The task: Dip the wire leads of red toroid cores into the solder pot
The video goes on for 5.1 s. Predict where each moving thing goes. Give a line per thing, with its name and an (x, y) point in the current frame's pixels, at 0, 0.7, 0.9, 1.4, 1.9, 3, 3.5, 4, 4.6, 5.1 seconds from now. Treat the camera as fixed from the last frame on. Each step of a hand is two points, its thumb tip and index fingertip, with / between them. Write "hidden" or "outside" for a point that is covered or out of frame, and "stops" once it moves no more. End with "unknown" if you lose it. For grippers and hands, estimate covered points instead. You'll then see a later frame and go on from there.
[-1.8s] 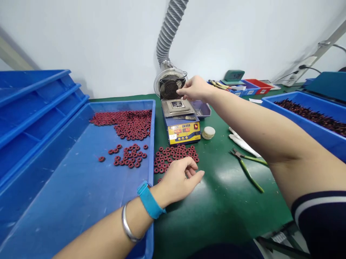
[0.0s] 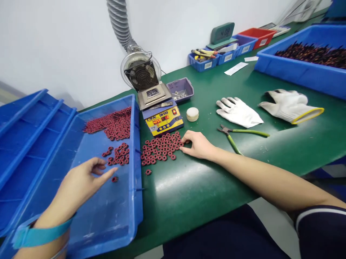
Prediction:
red toroid core: (181, 145) (172, 155) (174, 158) (174, 153) (159, 141) (160, 146) (161, 146) (162, 142) (161, 152) (152, 85)
left hand: (120, 166)/(109, 166) (181, 157)/(167, 162) (176, 153)/(173, 164) (135, 133)/(139, 152) (163, 147)/(157, 141) (161, 146)/(159, 145) (161, 146)/(159, 146) (157, 142)/(155, 146) (149, 137)/(148, 141) (155, 139)/(154, 144)
right hand: (181, 148)/(182, 145) (177, 159)/(174, 158) (174, 160)/(175, 159) (171, 161)/(176, 152) (159, 148)/(165, 137) (158, 149)/(159, 145) (158, 148)/(160, 149) (161, 142)/(163, 145) (158, 152)/(162, 154) (151, 85)/(151, 84)

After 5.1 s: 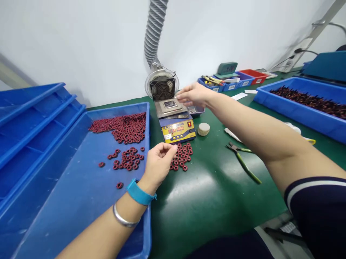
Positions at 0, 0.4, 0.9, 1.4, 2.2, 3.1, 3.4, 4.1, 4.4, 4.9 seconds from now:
red toroid core: (177, 98) (167, 93) (165, 98) (164, 96) (171, 143) (126, 180) stops
red toroid core: hidden hidden hidden hidden hidden (160, 182) (183, 175) (204, 165) (206, 161) (196, 157)
left hand: (181, 145)/(176, 150) (185, 151)/(181, 156) (187, 154)/(184, 159) (188, 156)/(184, 161) (181, 144)/(174, 146) (120, 189)/(114, 181) (166, 171)/(161, 158) (204, 159)/(191, 174) (175, 136)/(170, 158) (194, 154)/(189, 161)
right hand: (176, 98)/(176, 96) (167, 93)/(167, 86) (166, 98)/(166, 91) (164, 96)/(166, 90) (175, 148)/(172, 143) (161, 185)/(160, 182) (179, 182)/(177, 177) (200, 173)/(198, 169) (203, 164)/(199, 164) (196, 162)/(193, 158)

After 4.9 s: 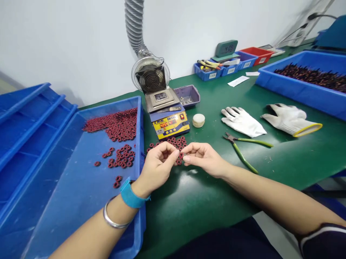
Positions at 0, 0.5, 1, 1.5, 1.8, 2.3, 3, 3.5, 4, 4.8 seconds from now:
red toroid core: (181, 155) (183, 154) (184, 153) (185, 157) (185, 158) (186, 159) (187, 161) (180, 115) (139, 141) (152, 81)
left hand: (182, 151)/(178, 157) (181, 157)/(177, 150) (182, 154)/(178, 158) (181, 153)/(176, 158) (182, 151)/(177, 157) (183, 154)/(178, 159) (183, 155)/(179, 157) (181, 149)/(174, 152) (151, 135)/(156, 145) (161, 137)/(164, 148)
right hand: (183, 160)/(181, 154) (183, 159)/(184, 152) (184, 158)/(184, 152) (183, 165)/(184, 158) (184, 166)/(184, 160) (185, 165)/(185, 161) (187, 168)/(185, 163) (178, 116)/(179, 116) (154, 145)/(154, 140) (158, 82)/(161, 81)

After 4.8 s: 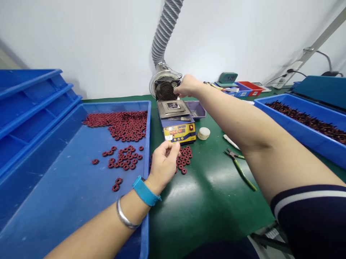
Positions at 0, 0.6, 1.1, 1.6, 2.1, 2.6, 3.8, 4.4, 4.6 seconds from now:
red toroid core: (175, 91) (171, 99) (171, 98) (180, 111) (190, 156) (96, 190) (104, 190) stops
red toroid core: hidden hidden hidden hidden hidden (189, 161) (199, 168) (201, 162) (202, 162)
left hand: (180, 142)/(179, 153) (189, 151)/(184, 159) (191, 152)/(186, 159) (193, 149)/(184, 151) (197, 155)/(187, 154) (103, 192)/(93, 192) (196, 158)/(194, 166) (186, 149)/(184, 158) (188, 149)/(185, 154)
right hand: (177, 93)/(179, 92) (173, 100)/(174, 97) (172, 100)/(174, 97) (175, 111)/(179, 112) (197, 160)/(196, 155) (188, 166)/(189, 160) (202, 169)/(196, 170) (205, 163)/(197, 161) (205, 164)/(196, 161)

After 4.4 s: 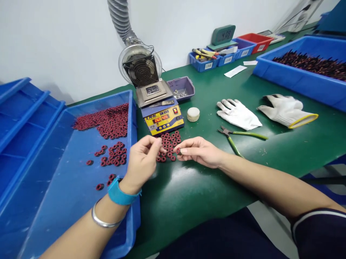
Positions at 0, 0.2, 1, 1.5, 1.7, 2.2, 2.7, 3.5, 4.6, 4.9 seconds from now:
red toroid core: (178, 151) (178, 151) (165, 91) (147, 77) (147, 81) (148, 83) (146, 75) (172, 148) (97, 185) (81, 192)
red toroid core: hidden hidden hidden hidden hidden hidden hidden hidden (178, 138) (169, 147)
left hand: (161, 139)/(162, 149) (161, 139)/(162, 144) (173, 147)/(169, 151) (177, 159)/(172, 160) (178, 159)/(173, 160) (178, 158)/(173, 161) (178, 158)/(172, 161) (177, 152)/(171, 148) (127, 153)/(121, 148) (178, 147)/(165, 153)
right hand: (180, 152)/(175, 150) (180, 153)/(174, 150) (165, 91)/(164, 91) (150, 77)/(150, 75) (150, 80)/(151, 77) (150, 82)/(150, 78) (146, 76)/(148, 76) (173, 152)/(169, 151) (177, 142)/(181, 137) (170, 153)/(173, 144)

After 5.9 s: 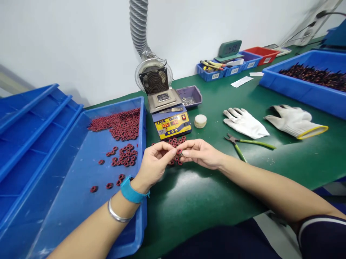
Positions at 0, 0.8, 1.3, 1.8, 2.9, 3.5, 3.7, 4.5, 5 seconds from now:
red toroid core: (180, 153) (167, 85) (165, 86) (163, 88) (117, 138) (96, 181) stops
red toroid core: hidden hidden hidden hidden (185, 141) (185, 138) (185, 138) (164, 84) (161, 89)
left hand: (181, 150)/(174, 153) (175, 147)/(171, 152) (180, 152)/(175, 156) (180, 152)/(175, 157) (120, 139)/(117, 137) (97, 171)/(87, 173) (117, 153)/(110, 149) (178, 158)/(174, 158) (178, 160)/(175, 160)
right hand: (182, 154)/(177, 149) (165, 83)/(169, 86) unknown

